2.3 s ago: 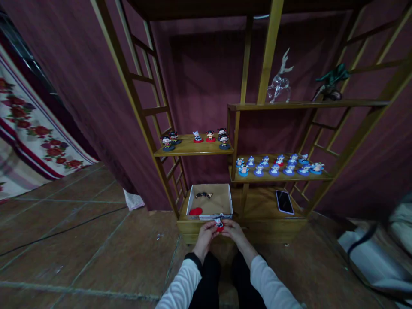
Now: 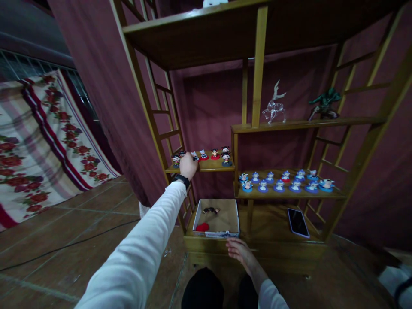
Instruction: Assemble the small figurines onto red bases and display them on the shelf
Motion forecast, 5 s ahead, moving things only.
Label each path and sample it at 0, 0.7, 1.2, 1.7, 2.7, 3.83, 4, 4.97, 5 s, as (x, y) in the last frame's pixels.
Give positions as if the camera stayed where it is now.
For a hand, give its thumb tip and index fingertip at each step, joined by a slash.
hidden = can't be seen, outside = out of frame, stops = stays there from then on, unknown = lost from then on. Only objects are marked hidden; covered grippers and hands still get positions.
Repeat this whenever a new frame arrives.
left hand: (196, 161)/(192, 157) (198, 158)/(191, 148) (198, 158)/(191, 148) (198, 157)/(191, 149) (206, 158)/(200, 150) (199, 159)/(192, 152) (199, 159)/(193, 152) (199, 187)/(202, 180) (200, 193)/(203, 186)
right hand: (230, 242)/(229, 241) (229, 242)/(228, 241) (228, 244)/(228, 243) (230, 246)/(229, 246) (228, 248)/(228, 247) (225, 257)/(223, 254) (225, 257)/(223, 255) (228, 255)/(224, 254) (228, 255)/(224, 254)

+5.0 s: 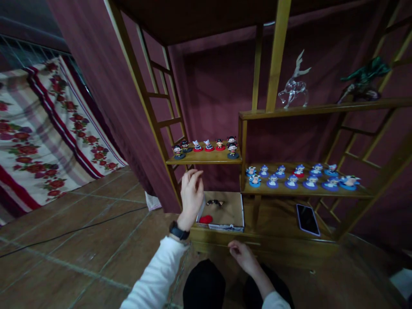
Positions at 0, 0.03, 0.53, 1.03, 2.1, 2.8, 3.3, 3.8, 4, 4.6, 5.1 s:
round red base: hidden hidden hidden hidden (206, 205) (216, 207) stops
left hand: (202, 181)/(204, 173) (203, 187)/(205, 180) (207, 208)/(206, 207) (198, 199)/(197, 197) (206, 206)/(203, 205) (216, 208)/(214, 206) (219, 207)/(218, 207) stops
right hand: (231, 250)/(227, 249) (231, 250)/(227, 248) (236, 226)/(233, 225) (210, 218)/(207, 214) (221, 203)/(217, 200) (221, 204)/(222, 204) (223, 206)/(224, 202) (224, 205)/(225, 202) (223, 204)/(225, 202) (223, 208)/(223, 204) (222, 207)/(224, 200)

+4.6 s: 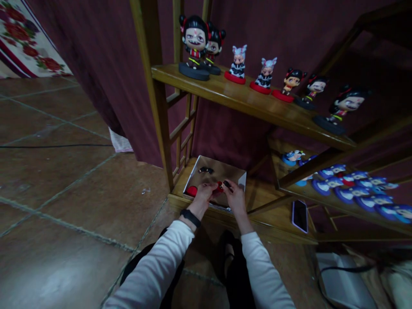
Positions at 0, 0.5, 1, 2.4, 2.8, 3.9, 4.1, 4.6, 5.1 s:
black-haired figurine with orange top: (226, 185) (224, 182) (223, 183) (239, 229) (236, 231) (226, 228) (227, 227) (225, 224) (230, 226)
round red base: (219, 187) (218, 184) (219, 189) hidden hidden (218, 224) (217, 221) (218, 223) (223, 218)
left hand: (221, 184)/(219, 185) (222, 185)/(219, 186) (223, 186)/(220, 185) (231, 248)/(236, 236) (228, 250)/(234, 238) (236, 251)/(229, 239) (238, 260)/(233, 244) (232, 244)/(228, 239) (223, 237)/(232, 232)
right hand: (223, 187)/(224, 180) (224, 187)/(228, 177) (225, 186)/(224, 183) (241, 248)/(241, 232) (237, 248)/(239, 234) (233, 251)/(233, 236) (234, 250)/(234, 235) (233, 248)/(233, 235) (231, 246)/(235, 231)

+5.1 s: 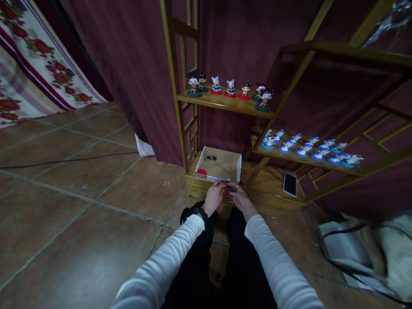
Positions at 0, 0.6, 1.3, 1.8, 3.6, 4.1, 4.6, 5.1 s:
black-haired figurine with orange top: (230, 189) (233, 187) (228, 180) (245, 81) (244, 95) stops
round red base: (226, 189) (230, 187) (227, 185) (243, 91) (242, 104) stops
left hand: (223, 189)/(229, 187) (228, 192)/(233, 183) (232, 186)/(226, 177) (248, 98)/(237, 80) (210, 160)/(211, 160) (202, 157)/(204, 156) (212, 165)/(214, 165) (216, 171)/(217, 172)
right hand: (228, 193)/(231, 186) (231, 191)/(233, 183) (238, 187)/(235, 184) (241, 186)/(238, 183) (219, 159)/(216, 156) unknown

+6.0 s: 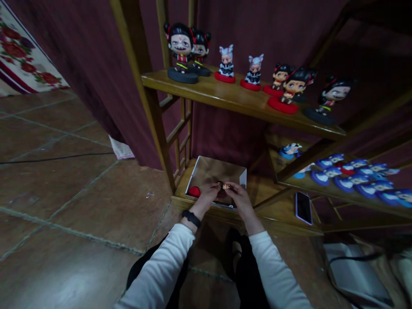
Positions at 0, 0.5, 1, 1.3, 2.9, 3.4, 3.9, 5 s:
small black-haired figurine: (227, 187) (220, 184) (220, 187) (221, 195) (223, 194) (224, 192) (225, 194) (226, 196)
round red base: (194, 191) (194, 191) hidden hidden (204, 180) (203, 182) hidden hidden
left hand: (221, 186)/(226, 187) (223, 185)/(219, 183) (206, 184)/(206, 178) (200, 189)/(200, 189) (202, 182)/(204, 178) (204, 186)/(205, 180) (214, 186)/(217, 184) (218, 191)/(220, 190)
right hand: (226, 189)/(225, 183) (221, 186)/(220, 181) (218, 188)/(218, 185) (221, 196)/(219, 192) (224, 195)/(222, 192) stops

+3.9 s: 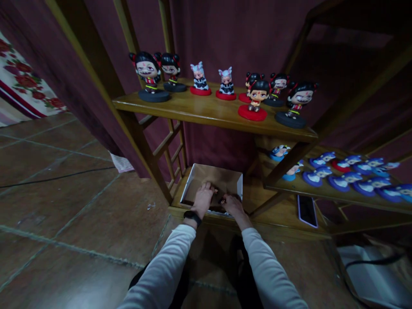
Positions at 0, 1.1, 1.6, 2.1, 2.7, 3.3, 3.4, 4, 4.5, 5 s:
small black-haired figurine: (223, 201) (225, 203) (224, 202) (224, 202) (224, 201) (223, 202) (224, 202) (225, 199) (226, 192) (225, 188)
round red base: hidden hidden hidden hidden (207, 194) (201, 190) stops
round red base: (204, 195) (204, 195) (204, 195) (207, 196) (212, 198) (212, 198) (212, 198) (213, 197) (217, 197) (218, 193)
right hand: (223, 203)/(222, 201) (225, 204)/(223, 199) (224, 203)/(224, 200) (223, 203)/(223, 201) (223, 202)/(223, 200) (224, 202)/(222, 200) (224, 202)/(223, 200) (225, 202)/(224, 197) (222, 193)/(224, 190) (223, 190)/(226, 186)

